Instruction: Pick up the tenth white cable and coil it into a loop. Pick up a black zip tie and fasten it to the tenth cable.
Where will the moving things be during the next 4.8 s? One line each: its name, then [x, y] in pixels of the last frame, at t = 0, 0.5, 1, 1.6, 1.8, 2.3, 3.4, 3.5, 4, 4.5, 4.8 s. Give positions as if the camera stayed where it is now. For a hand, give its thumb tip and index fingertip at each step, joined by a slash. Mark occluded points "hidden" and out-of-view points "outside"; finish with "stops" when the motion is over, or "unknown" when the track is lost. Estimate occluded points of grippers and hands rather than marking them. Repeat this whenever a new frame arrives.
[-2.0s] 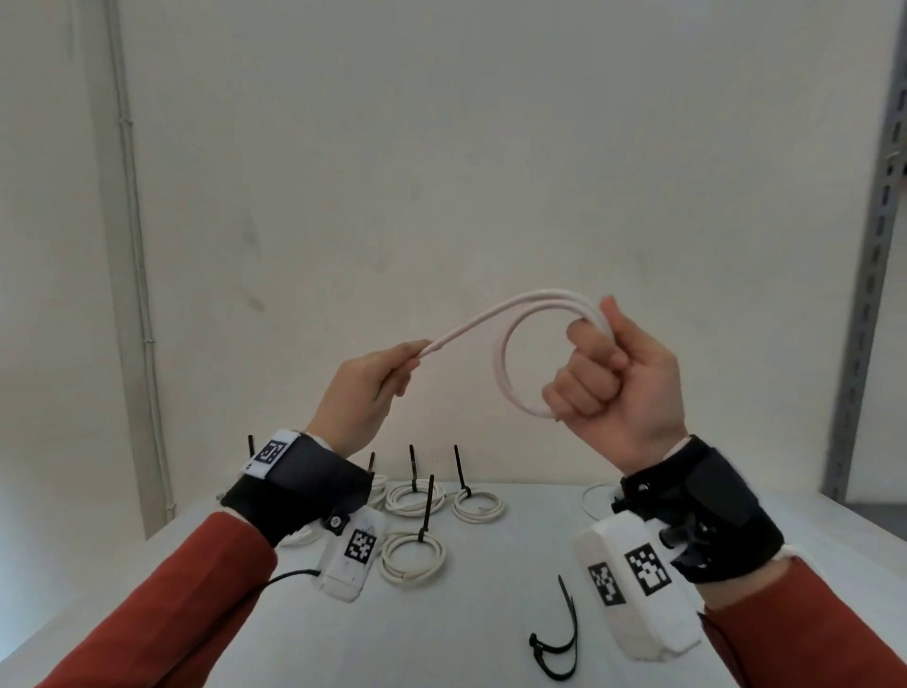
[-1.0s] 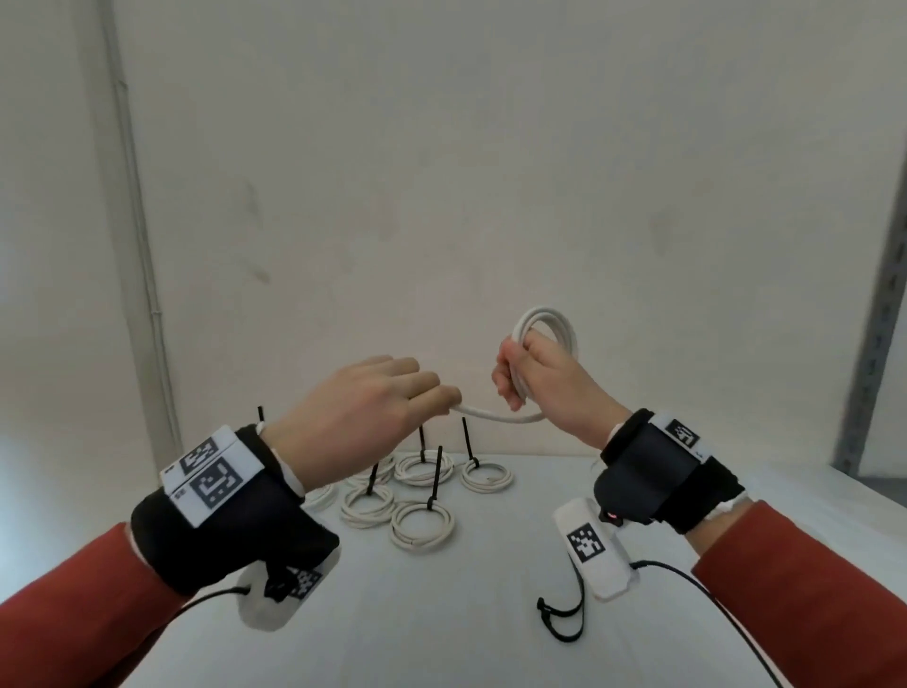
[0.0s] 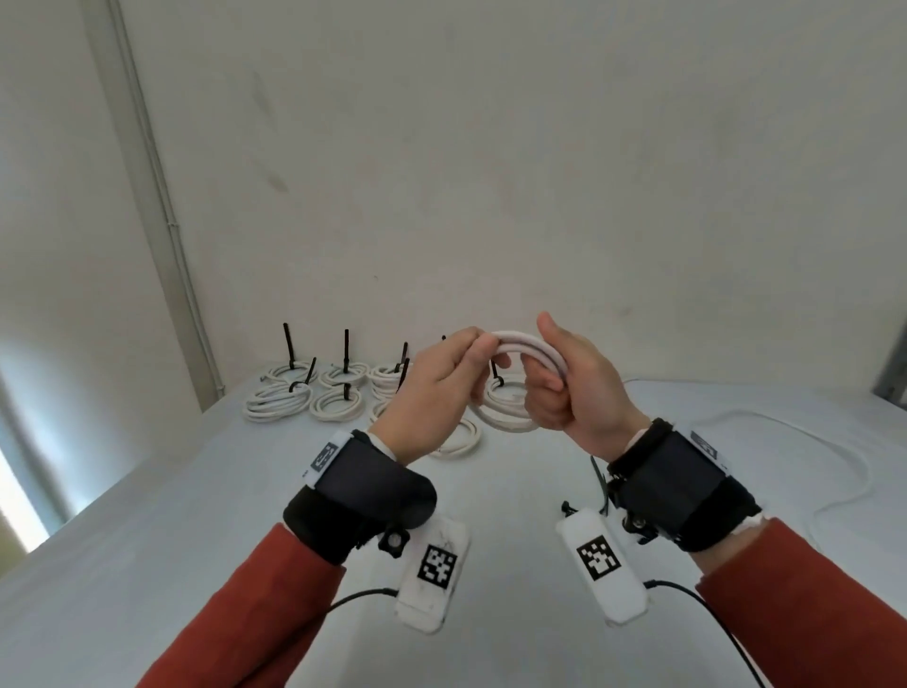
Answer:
white cable: [513, 376] [525, 416] [496, 417] [472, 395] [488, 388] [519, 414] stops
black zip tie: [604, 512] [604, 512] [581, 519] [512, 405] [492, 372] [507, 357] [518, 351] stops
left hand: [490, 336]/[501, 370] [493, 375]/[499, 405] [468, 383]/[476, 406] [446, 363]/[455, 386] [460, 355]/[471, 382] [522, 382]/[515, 397] [502, 355]/[530, 386] [502, 353]/[530, 385] [505, 349]/[519, 383] [499, 354]/[515, 387] [506, 358]/[512, 390]
right hand: [543, 311]/[561, 382] [569, 386]/[556, 405] [562, 533]/[587, 519] [516, 402]/[529, 414] [495, 390]/[505, 388] [512, 355]/[511, 368] [522, 358]/[522, 345] [522, 356]/[523, 342] [522, 350]/[522, 326] [516, 352]/[520, 331] [517, 359]/[540, 337]

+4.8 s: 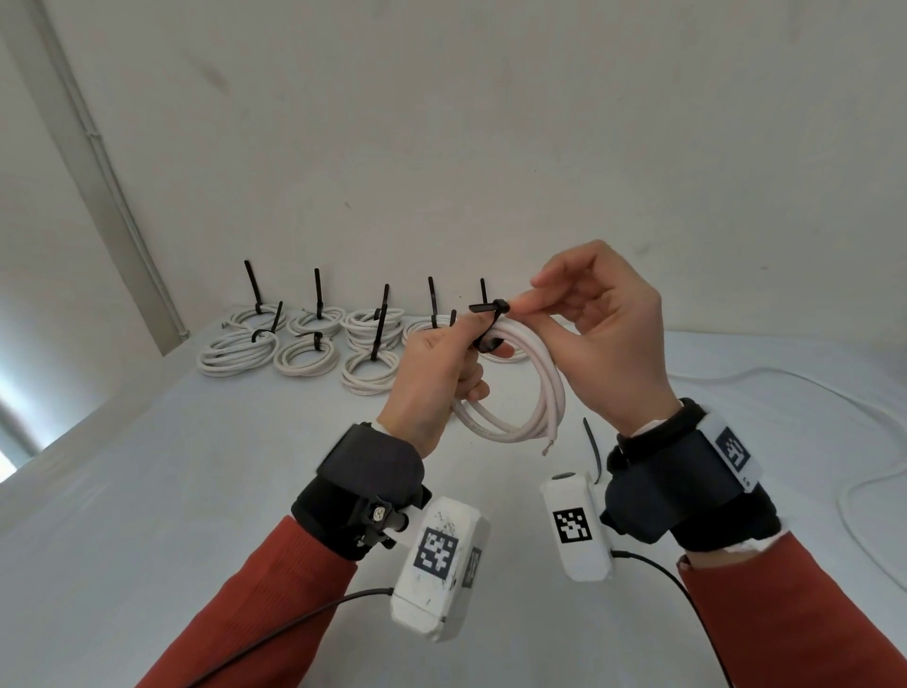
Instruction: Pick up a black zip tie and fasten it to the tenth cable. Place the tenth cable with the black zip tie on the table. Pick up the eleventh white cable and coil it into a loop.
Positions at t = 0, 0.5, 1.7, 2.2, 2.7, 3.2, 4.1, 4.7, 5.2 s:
white cable: [513, 382] [459, 338] [433, 353] [508, 389] [523, 398] [546, 407] [524, 404] stops
black zip tie: [493, 314] [480, 296] [430, 302] [503, 334] [517, 352] [523, 329] [518, 353] stops
white cable: [836, 392] [836, 392] [836, 392] [836, 392] [836, 392] [836, 392] [792, 395] [723, 230] [608, 142]
left hand: [494, 313]/[502, 353] [477, 303]/[465, 311] [424, 298]/[434, 326] [473, 364]/[478, 360] [534, 404]/[493, 386] [556, 379]/[527, 345] [738, 378]/[783, 299] [668, 320]/[674, 347] [527, 160]/[527, 185]
right hand: [509, 314]/[541, 286] [501, 293]/[486, 347] [473, 328]/[472, 328] [537, 389]/[541, 385] [548, 372]/[553, 382] [640, 380]/[644, 375] [836, 380]/[821, 404] outside/[864, 206] [830, 220]/[794, 261]

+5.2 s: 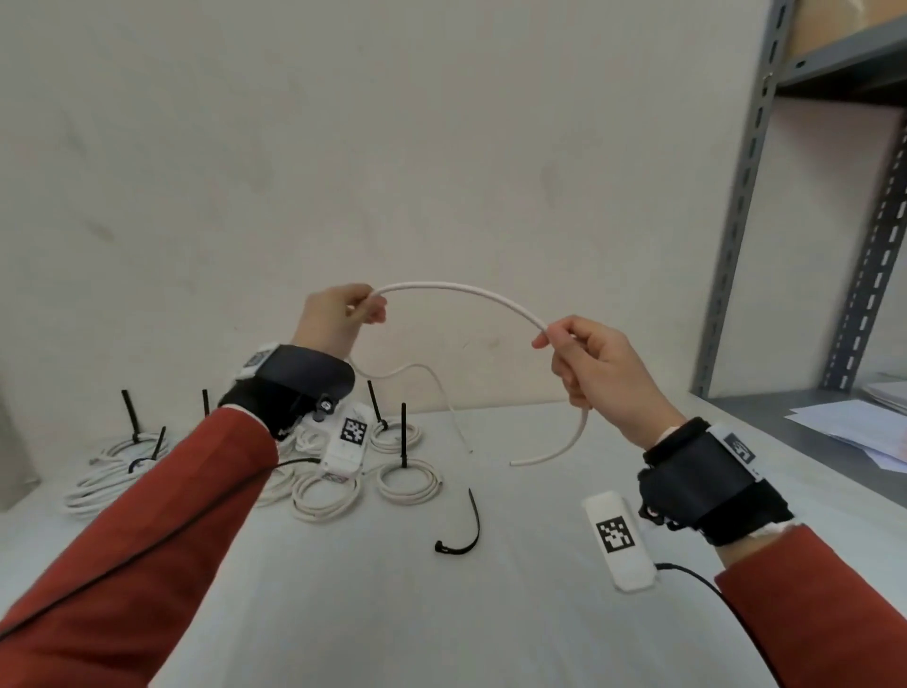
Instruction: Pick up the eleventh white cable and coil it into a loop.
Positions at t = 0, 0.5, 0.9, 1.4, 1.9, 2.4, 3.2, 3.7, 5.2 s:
white cable: [425, 285] [321, 217] [312, 197] [359, 279] [390, 322] [315, 304] [433, 212] [423, 318] [385, 338]
left hand: [378, 295]/[381, 311] [233, 227]/[245, 246] [186, 274]/[228, 229] [274, 343]/[291, 329] [299, 393]/[330, 378] [265, 299]/[286, 310] [302, 369]/[329, 337] [323, 395]/[344, 374] [327, 343]/[334, 361]
right hand: [550, 327]/[539, 352] [518, 326]/[526, 384] [513, 285]/[491, 255] [510, 211]/[495, 190] [373, 337]/[369, 349] [375, 307]/[405, 361] [532, 181]/[534, 206] [409, 263]/[403, 274] [430, 273]/[446, 316]

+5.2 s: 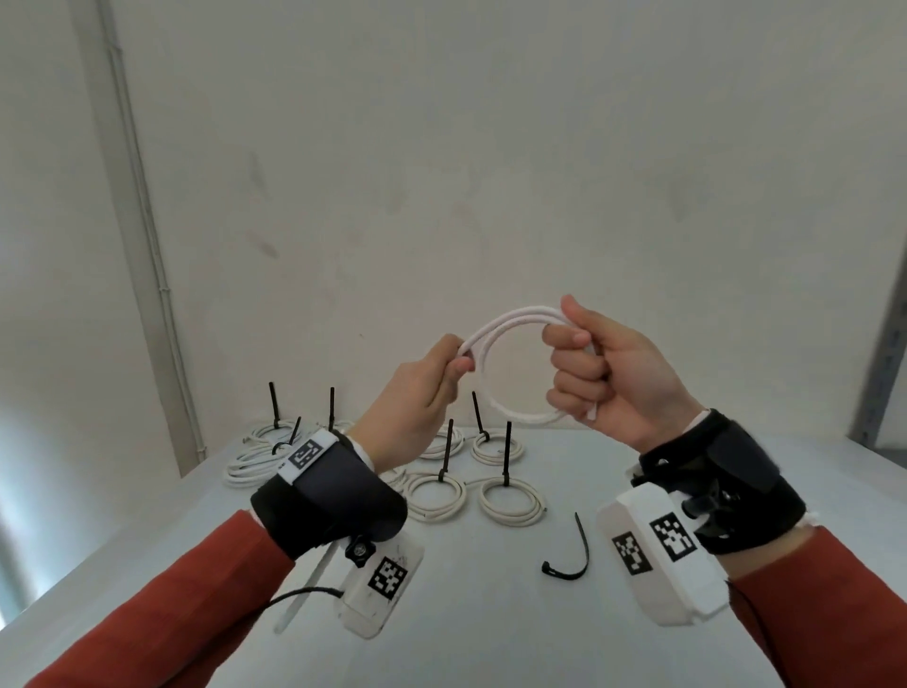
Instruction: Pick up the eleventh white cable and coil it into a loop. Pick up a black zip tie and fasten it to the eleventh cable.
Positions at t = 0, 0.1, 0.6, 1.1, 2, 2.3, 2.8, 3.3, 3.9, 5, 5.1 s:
white cable: [524, 355] [554, 329] [596, 338] [544, 368] [474, 422] [490, 458] [456, 469] [448, 455] [460, 452] [492, 486] [493, 488]
black zip tie: [585, 562] [585, 562] [585, 562] [585, 562] [585, 562] [585, 562] [585, 562] [539, 512] [436, 430] [488, 397] [485, 397]
left hand: [465, 356]/[466, 373] [449, 373]/[451, 387] [413, 466]/[422, 453] [425, 401]/[455, 410] [463, 396]/[457, 399] [476, 407]/[485, 455] [428, 423]/[434, 453] [422, 411]/[424, 443] [442, 401]/[442, 438] [494, 425]/[503, 458] [493, 424]/[506, 457]
right hand: [572, 293]/[590, 337] [612, 278]/[628, 318] [655, 280]/[649, 286] [538, 325]/[527, 344] [499, 365]/[475, 438] [522, 379]/[514, 400] [534, 521]/[540, 521] [538, 500]/[540, 493] [469, 455]/[473, 441] [498, 412]/[502, 386] [497, 413]/[499, 387]

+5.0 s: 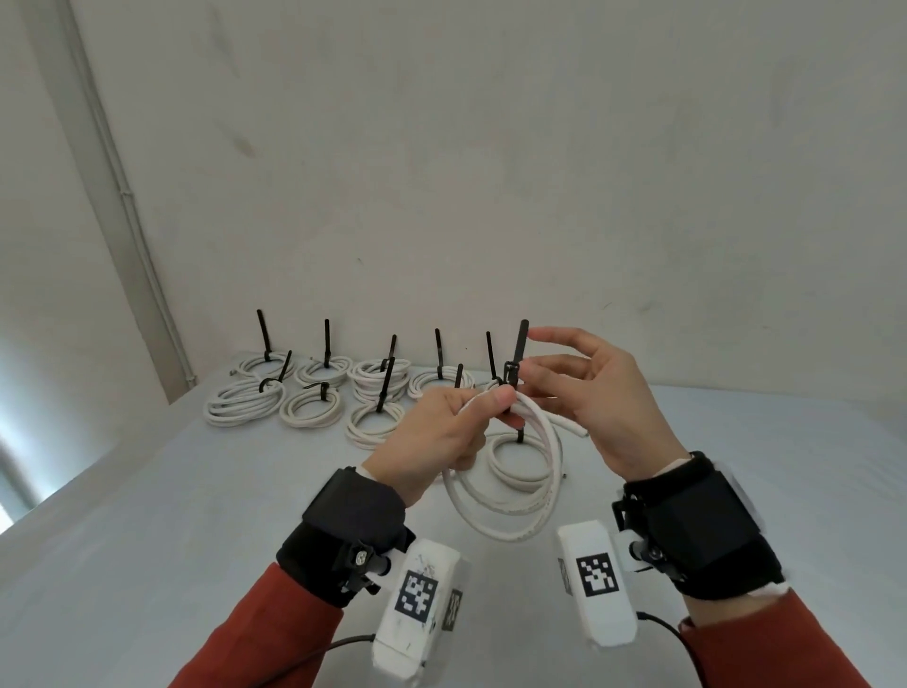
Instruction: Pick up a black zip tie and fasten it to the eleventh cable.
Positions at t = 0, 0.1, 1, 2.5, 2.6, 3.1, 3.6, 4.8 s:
white cable: [507, 465] [508, 467] [505, 457] [504, 461] [504, 464] [447, 392] [443, 390] [458, 392]
black zip tie: [516, 363] [508, 363] [483, 368] [455, 377] [450, 382] [445, 345] [420, 354] [381, 318]
left hand: [516, 389]/[523, 427] [514, 387]/[527, 426] [497, 364]/[520, 420] [492, 370]/[512, 423] [490, 373]/[505, 423] [468, 354]/[456, 353] [452, 349]/[444, 342] [424, 330]/[446, 363]
right hand: [521, 369]/[527, 334] [519, 370]/[524, 336] [524, 364]/[519, 353] [514, 363]/[551, 342] [509, 365]/[563, 351] [515, 344]/[513, 367] [470, 385]/[466, 417] [506, 373]/[485, 376]

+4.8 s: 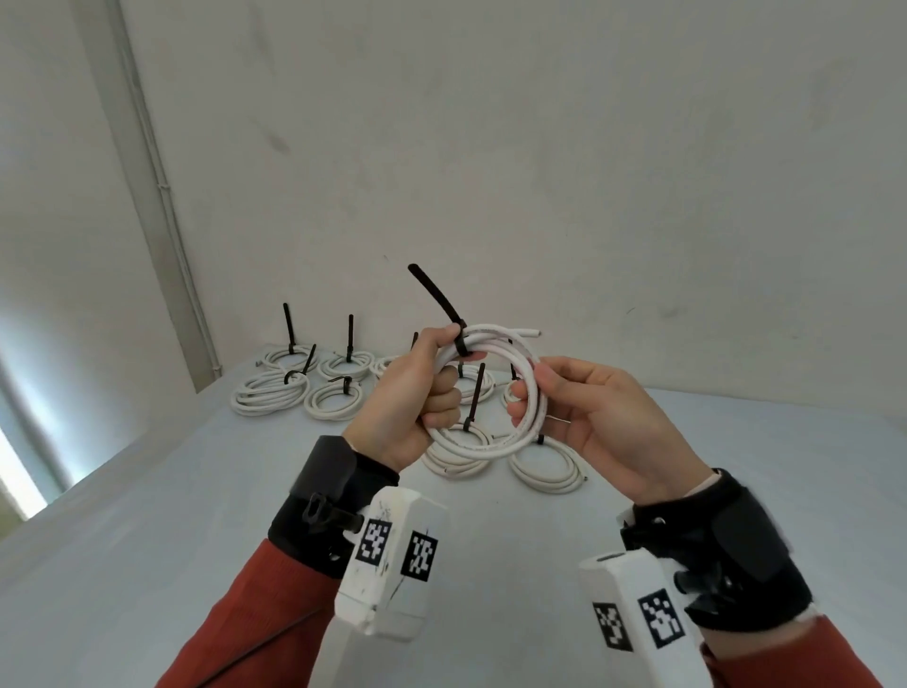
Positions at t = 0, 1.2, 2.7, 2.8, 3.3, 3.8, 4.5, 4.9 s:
white cable: [488, 390] [515, 420] [500, 385] [501, 377] [505, 384] [515, 370] [497, 373] [503, 381]
black zip tie: [451, 312] [517, 355] [513, 365] [514, 365] [511, 362] [516, 353] [498, 334] [481, 322]
left hand: [455, 328]/[477, 361] [479, 353]/[482, 368] [495, 347]/[502, 376] [502, 354]/[499, 379] [500, 351]/[499, 375] [506, 350]/[514, 352] [453, 311]/[476, 342] [450, 312]/[491, 345]
right hand: [537, 373]/[515, 375] [526, 354]/[517, 340] [525, 359]/[516, 394] [524, 357]/[524, 379] [524, 368]/[498, 383] [534, 356]/[500, 364] [540, 354]/[555, 344] [555, 347]/[517, 354]

